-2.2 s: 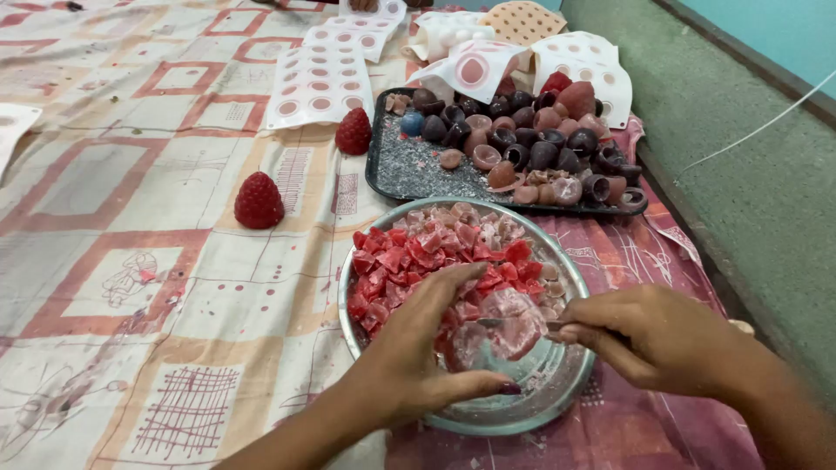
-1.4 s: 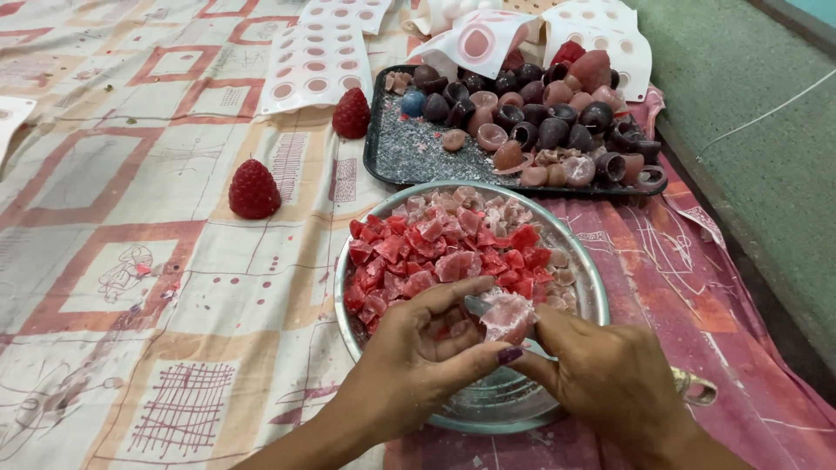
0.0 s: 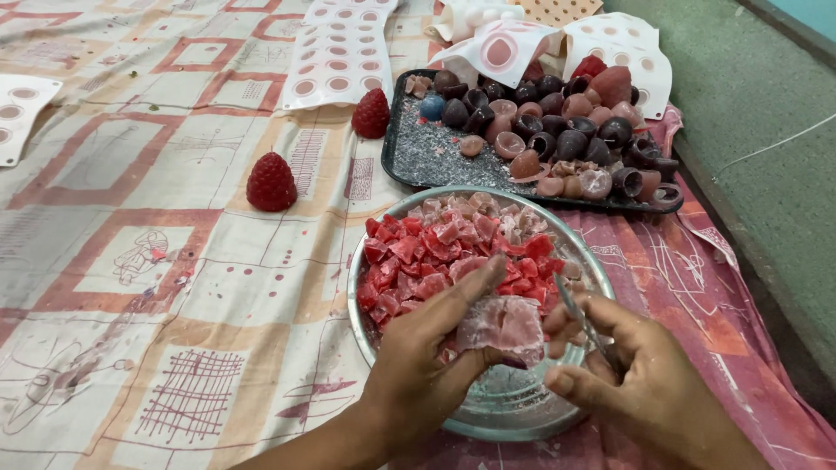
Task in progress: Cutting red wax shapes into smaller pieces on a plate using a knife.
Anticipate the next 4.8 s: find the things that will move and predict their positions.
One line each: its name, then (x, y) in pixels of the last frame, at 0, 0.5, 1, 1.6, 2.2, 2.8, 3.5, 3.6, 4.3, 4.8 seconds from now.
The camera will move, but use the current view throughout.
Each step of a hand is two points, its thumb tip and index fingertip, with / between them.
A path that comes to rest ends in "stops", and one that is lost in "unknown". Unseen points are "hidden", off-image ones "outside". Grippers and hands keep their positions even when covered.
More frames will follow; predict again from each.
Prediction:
small kitchen knife: (594, 337) (657, 316) (646, 321) (560, 335) (572, 344) (568, 355) (597, 308) (600, 309) (561, 379) (542, 375)
rounded pale pink wax chunk: (478, 326) (483, 340) (419, 192) (415, 204) stops
frosted pink wax chunk: (516, 321) (559, 284) (543, 289) (493, 340) (394, 268) (390, 278) stops
small pink wax piece: (522, 347) (600, 279) (586, 286) (534, 334) (522, 345) (485, 356) (511, 357) (521, 358) (494, 355) (498, 364)
left hand: (503, 359)/(493, 256) (494, 363)/(464, 323) (410, 199)/(416, 186) (507, 377)/(502, 311) (418, 299)/(395, 230) (489, 394)/(491, 313) (475, 365)/(477, 358) (520, 387)/(510, 350) (510, 382)/(469, 352) (507, 393)/(475, 365)
right hand: (555, 376)/(556, 324) (604, 300)/(597, 293) (590, 306)/(580, 285) (533, 359)/(517, 333) (526, 370)/(515, 355) (526, 375)/(516, 350) (598, 329)/(576, 318) (603, 334)/(580, 318) (587, 405)/(601, 405) (598, 415)/(574, 366)

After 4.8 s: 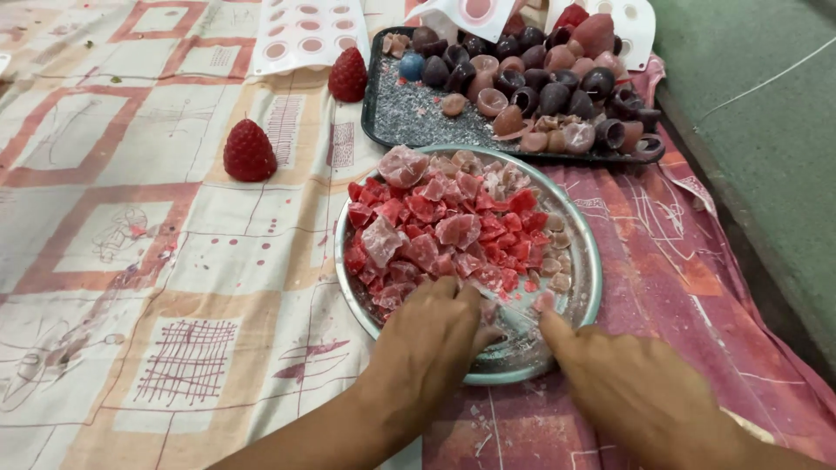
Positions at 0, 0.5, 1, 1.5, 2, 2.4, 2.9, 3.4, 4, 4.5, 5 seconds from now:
small kitchen knife: (533, 321) (583, 331) (531, 320) (518, 327) (551, 345) (546, 306) (535, 324) (539, 340) (527, 319) (507, 324) (505, 327)
small pink wax piece: (489, 311) (476, 314) (473, 298) (479, 306) (486, 314) (490, 315) (482, 301) (485, 306) (478, 308) (475, 299) (480, 309)
left hand: (498, 338)/(466, 314) (483, 321)/(452, 239) (442, 308)/(447, 223) (467, 318)/(468, 305) (469, 322)/(474, 316) (478, 331)/(479, 296) (489, 328)/(458, 310) (487, 330)/(459, 316) (490, 331)/(469, 316) (483, 320)/(457, 310) (488, 328)/(459, 317)
right hand: (587, 355)/(564, 311) (593, 363)/(570, 301) (587, 370)/(544, 323) (589, 378)/(536, 323) (589, 385)/(529, 327) (631, 369)/(572, 312) (607, 394)/(561, 325) (570, 402)/(529, 328) (597, 385)/(552, 325) (580, 389)/(532, 334) (582, 406)/(529, 332)

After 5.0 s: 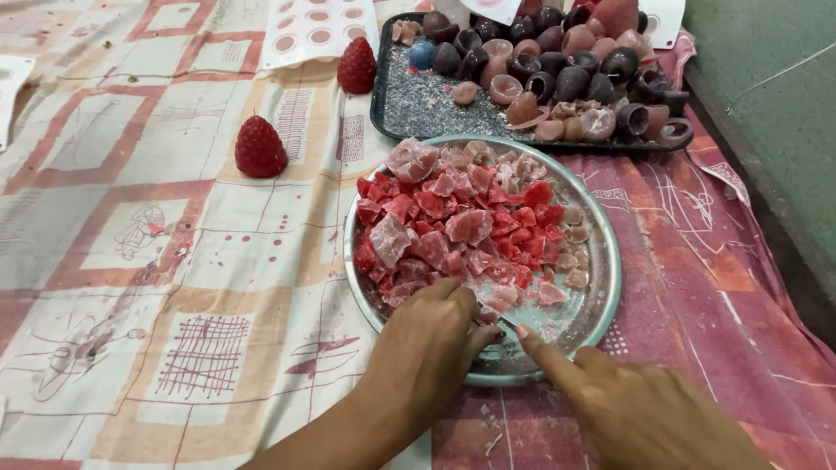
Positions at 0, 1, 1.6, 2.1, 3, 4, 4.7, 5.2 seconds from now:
small kitchen knife: (515, 328) (532, 333) (511, 318) (497, 311) (541, 287) (542, 264) (573, 236) (568, 294)
left hand: (494, 333)/(464, 321) (491, 325)/(460, 323) (489, 321)/(463, 321) (477, 323)/(458, 314) (483, 311)/(467, 314) (459, 304)/(464, 283) (445, 293)/(455, 254) (412, 267)/(375, 207)
right hand: (595, 409)/(539, 333) (607, 402)/(564, 347) (593, 390)/(538, 321) (577, 375)/(519, 308) (597, 285)/(591, 281) (591, 262)/(606, 270) (604, 229)/(568, 227) (598, 298)/(571, 291)

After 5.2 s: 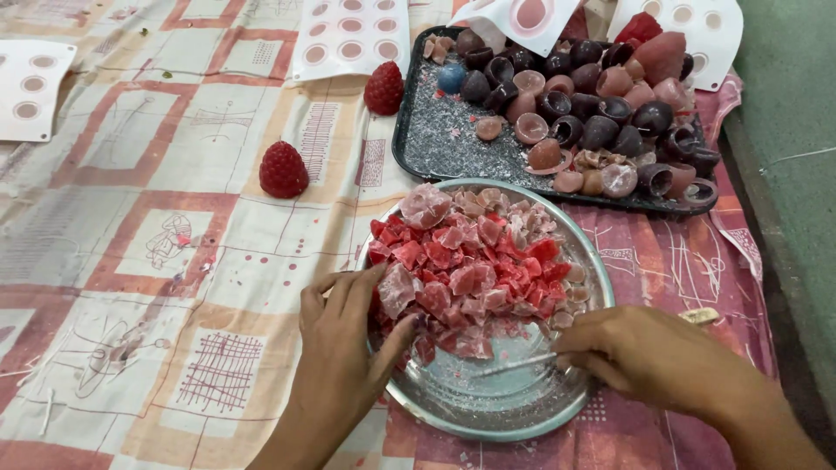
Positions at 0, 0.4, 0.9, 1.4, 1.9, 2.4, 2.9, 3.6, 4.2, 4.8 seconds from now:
small kitchen knife: (555, 355) (560, 266) (521, 354) (535, 323) (556, 334) (538, 393) (521, 389) (517, 393) (491, 377) (545, 381)
frosted pink wax chunk: (396, 290) (418, 306) (456, 408) (469, 411) (432, 356) (451, 359) (453, 360) (453, 370) (449, 370) (451, 363)
left hand: (410, 326)/(382, 267) (415, 336)/(403, 282) (454, 428)/(444, 381) (460, 434)/(468, 387) (432, 385)/(418, 336) (469, 387)/(423, 352) (476, 373)/(427, 361) (475, 381)/(426, 367) (471, 384)/(426, 362) (440, 392)/(440, 330)
right hand: (582, 366)/(559, 353) (573, 283)/(562, 257) (535, 363)/(526, 347) (538, 342)/(536, 329) (565, 356)/(563, 327) (557, 429)/(543, 375) (544, 418)/(544, 395) (544, 438)/(544, 414) (538, 408)/(533, 400) (565, 415)/(569, 381)

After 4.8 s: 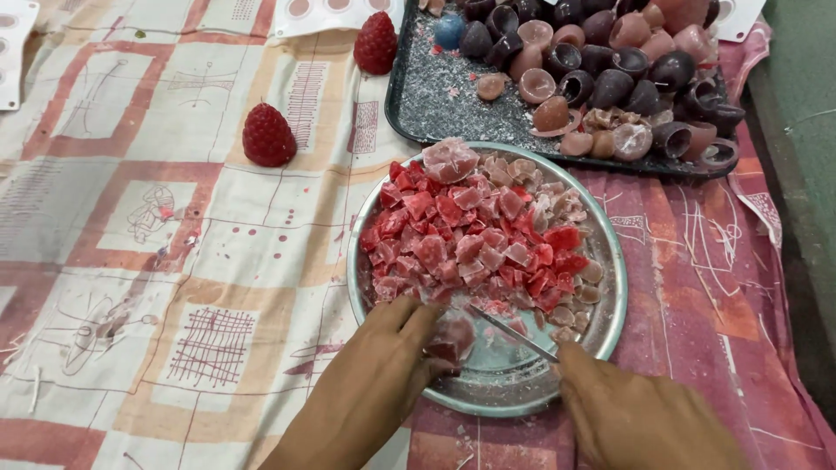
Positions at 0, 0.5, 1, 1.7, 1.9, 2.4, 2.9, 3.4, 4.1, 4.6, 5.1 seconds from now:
small kitchen knife: (549, 355) (602, 299) (544, 307) (540, 352) (542, 360) (521, 325) (514, 364) (508, 349) (565, 334) (555, 316) (520, 303)
frosted pink wax chunk: (451, 337) (450, 336) (449, 336) (443, 320) (444, 327) (439, 331) (437, 329) (443, 335) (461, 329) (510, 335) (509, 328)
left hand: (439, 367)/(438, 303) (478, 361)/(476, 318) (455, 376)/(417, 320) (449, 356)/(415, 308) (452, 357)/(420, 320) (448, 357)/(412, 332) (445, 356)/(415, 328) (451, 364)/(421, 334) (455, 359)/(443, 308) (477, 360)/(505, 305) (475, 339)/(495, 317)
right hand: (568, 389)/(573, 355) (557, 301)/(593, 309) (561, 327)/(573, 307) (557, 386)/(549, 344) (557, 383)/(557, 356) (559, 346)/(575, 350) (558, 409)/(542, 370) (552, 378)/(543, 352) (568, 349)/(559, 330) (512, 384)/(552, 318) (500, 373)/(507, 303)

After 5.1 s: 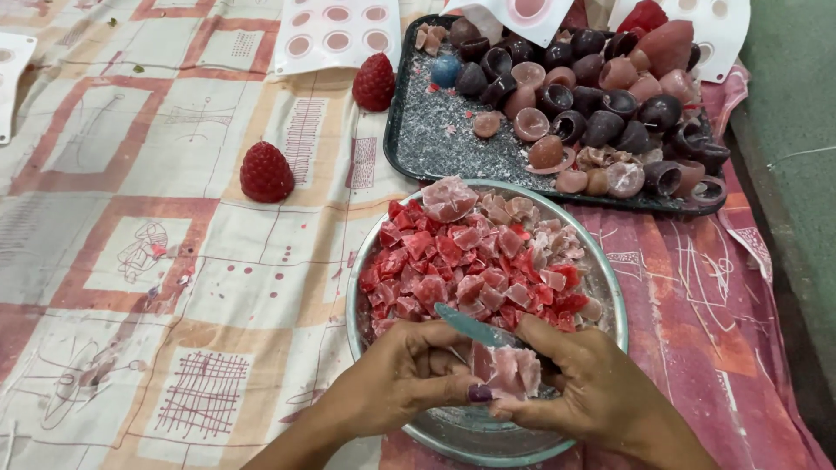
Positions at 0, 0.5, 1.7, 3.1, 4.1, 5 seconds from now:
small kitchen knife: (516, 343) (479, 325) (555, 309) (503, 328) (527, 327) (516, 316)
frosted pink wax chunk: (507, 369) (492, 349) (481, 324) (497, 359) (479, 312) (484, 336)
left hand: (474, 383)/(492, 358) (478, 371)/(487, 343) (472, 355)/(469, 298) (473, 374)/(480, 317) (468, 341)/(458, 285) (471, 341)/(476, 309)
right hand: (499, 417)/(503, 342) (492, 384)/(498, 355) (530, 326)/(558, 339) (487, 398)/(511, 322) (507, 342)/(515, 346) (483, 361)/(512, 304)

